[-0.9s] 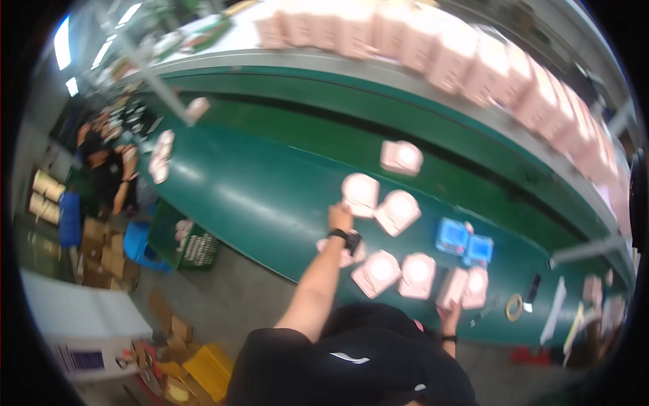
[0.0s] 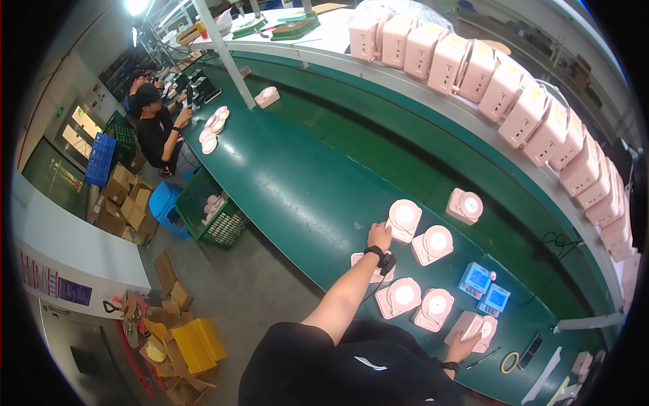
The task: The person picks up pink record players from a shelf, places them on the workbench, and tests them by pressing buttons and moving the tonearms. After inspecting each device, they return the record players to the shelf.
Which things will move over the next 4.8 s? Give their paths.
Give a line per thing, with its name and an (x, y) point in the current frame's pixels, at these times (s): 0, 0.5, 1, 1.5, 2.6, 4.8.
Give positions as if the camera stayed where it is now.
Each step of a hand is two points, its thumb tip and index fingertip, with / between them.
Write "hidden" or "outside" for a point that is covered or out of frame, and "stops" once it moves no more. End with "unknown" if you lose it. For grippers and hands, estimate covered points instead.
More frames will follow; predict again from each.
pink record player: (404, 220) (391, 214) (410, 228) (497, 316) (517, 332) hidden
pink record player: (463, 329) (461, 325) (481, 347) (520, 343) (532, 332) hidden
pink record player: (464, 206) (464, 206) (464, 206) (464, 206) (516, 243) (420, 296)
left hand: (390, 226)/(387, 224) (388, 212)/(380, 210) (405, 228)/(393, 214) (497, 312)/(496, 294) (490, 246)/(504, 227) (429, 336)/(428, 321)
right hand: (461, 333)/(482, 331) (455, 333)/(476, 331) (475, 355)/(494, 352) (516, 347)/(530, 346) (519, 339)/(542, 324) (492, 388)/(501, 373)

